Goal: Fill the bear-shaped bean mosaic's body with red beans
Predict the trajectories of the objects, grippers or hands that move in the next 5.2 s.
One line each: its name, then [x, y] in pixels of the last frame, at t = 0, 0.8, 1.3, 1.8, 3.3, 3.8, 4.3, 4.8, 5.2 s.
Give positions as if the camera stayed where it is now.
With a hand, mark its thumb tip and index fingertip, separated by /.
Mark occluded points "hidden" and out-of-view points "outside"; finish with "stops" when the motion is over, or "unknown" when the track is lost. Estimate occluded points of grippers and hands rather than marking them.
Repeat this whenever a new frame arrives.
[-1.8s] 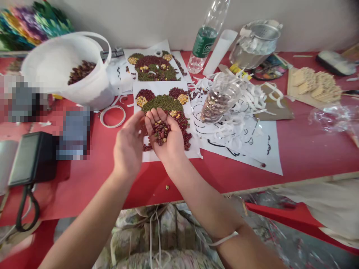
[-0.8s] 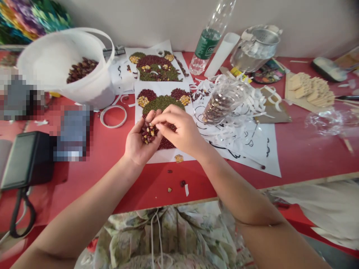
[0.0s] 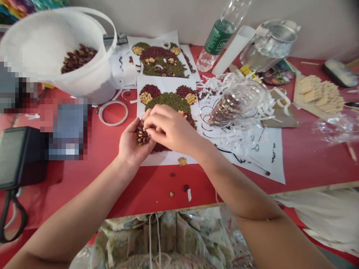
handful of dark red and yellow kernels: [142, 134] [130, 123] [128, 123] [128, 123] [130, 124] [131, 125] [138, 129] [141, 133] [140, 135]
left hand: [140, 118]/[148, 109] [125, 106]/[132, 101] [123, 107]/[130, 100] [123, 108]/[132, 100] [126, 108]/[135, 104] [127, 108]/[135, 104] [134, 113]/[147, 107] [140, 117]/[154, 112] [141, 116]/[157, 112]
right hand: [149, 126]/[147, 134] [154, 136]/[153, 140] [149, 131]/[149, 137] [156, 134]/[149, 138] [151, 134]/[152, 134] [152, 132]/[154, 135] [155, 120]/[154, 125] [152, 131]/[152, 135] [145, 138]/[143, 139]

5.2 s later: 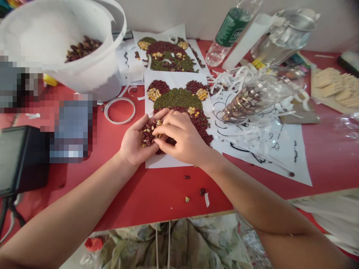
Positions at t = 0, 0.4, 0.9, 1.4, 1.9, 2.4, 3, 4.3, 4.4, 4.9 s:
handful of dark red and yellow kernels: [149, 134] [148, 135] [145, 133] [141, 120] [142, 120] [148, 126] [158, 141] [137, 120] stops
left hand: [150, 113]/[168, 108] [150, 113]/[167, 107] [146, 110]/[162, 104] [136, 104]/[149, 95] [136, 105]/[151, 97] [143, 107]/[157, 99] [156, 122]/[171, 112] [131, 104]/[141, 93] [132, 105]/[143, 93] [133, 105]/[145, 95]
right hand: [156, 136]/[153, 137] [157, 135]/[152, 136] [152, 130]/[151, 136] [166, 140]/[167, 145] [165, 147]/[165, 152] [167, 140]/[164, 146] [174, 138]/[168, 141] [164, 143]/[163, 146] [164, 144]/[164, 146] [168, 146]/[166, 151]

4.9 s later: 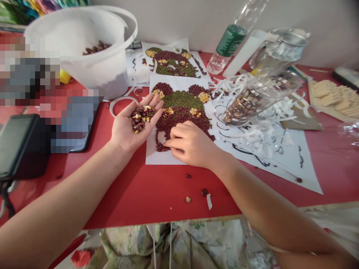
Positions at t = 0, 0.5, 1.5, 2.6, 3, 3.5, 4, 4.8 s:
handful of dark red and yellow kernels: [142, 118] [143, 119] [160, 141] [162, 138] [161, 138] [161, 140] [162, 141] [141, 117]
left hand: [138, 101]/[150, 93] [141, 102]/[154, 95] [165, 120]/[184, 116] [162, 118]/[174, 112] [159, 118]/[176, 112] [163, 119]/[179, 114] [164, 120]/[181, 115] [137, 99]/[149, 90]
right hand: [170, 143]/[168, 149] [170, 143]/[166, 147] [168, 144]/[163, 142] [178, 137]/[175, 141] [182, 134]/[171, 135] [176, 135]/[169, 134] [174, 137]/[171, 140] [170, 133]/[169, 135]

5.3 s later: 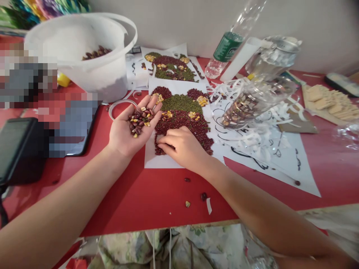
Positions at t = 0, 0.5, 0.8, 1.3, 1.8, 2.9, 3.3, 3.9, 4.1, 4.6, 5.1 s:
handful of dark red and yellow kernels: [141, 121] [140, 121] [142, 122] [155, 135] [156, 137] [140, 121] [142, 122] [144, 124] [150, 129] [158, 138] [160, 144]
left hand: [136, 104]/[146, 94] [137, 104]/[147, 95] [139, 105]/[151, 97] [154, 116]/[167, 109] [156, 117]/[170, 112] [135, 104]/[147, 96] [138, 104]/[150, 97] [142, 107]/[153, 99] [146, 111]/[160, 104] [158, 119]/[175, 113] [163, 124]/[179, 118]
right hand: [158, 144]/[159, 147] [164, 146]/[160, 151] [165, 145]/[161, 150] [173, 134]/[164, 137] [172, 137]/[166, 139] [165, 141]/[165, 145] [167, 142]/[165, 145] [180, 130]/[166, 128] [186, 123]/[173, 124] [172, 137]/[166, 140] [168, 139]/[164, 140]

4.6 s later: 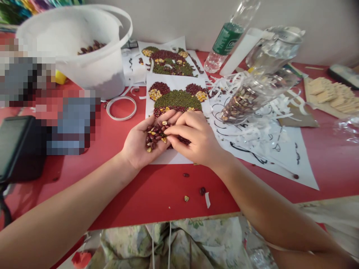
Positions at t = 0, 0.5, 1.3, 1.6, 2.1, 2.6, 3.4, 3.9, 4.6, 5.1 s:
handful of dark red and yellow kernels: [156, 134] [158, 140] [159, 138] [159, 140] [159, 141] [143, 121] [137, 117] [142, 121] [158, 138] [156, 137]
left hand: [156, 115]/[173, 108] [161, 120]/[177, 114] [159, 119]/[175, 112] [161, 123]/[178, 117] [162, 122]/[175, 116] [140, 103]/[154, 93] [131, 102]/[144, 93] [138, 105]/[150, 97] [156, 120]/[171, 111] [154, 120]/[165, 112]
right hand: [170, 133]/[164, 136] [166, 135]/[162, 136] [171, 135]/[166, 141] [170, 141]/[167, 144] [172, 141]/[168, 145] [176, 123]/[177, 124] [167, 135]/[160, 137] [168, 136]/[162, 140] [175, 128]/[162, 129] outside/[317, 19]

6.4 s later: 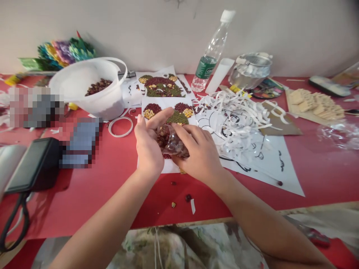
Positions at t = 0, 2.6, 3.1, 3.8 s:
clear plastic jar of kernels: [174, 141] [223, 111] stops
handful of dark red and yellow kernels: hidden hidden [129, 84] [163, 152]
right hand: [176, 149]/[170, 126] [211, 115]/[241, 92] [238, 117]/[260, 99] [185, 150]/[180, 141]

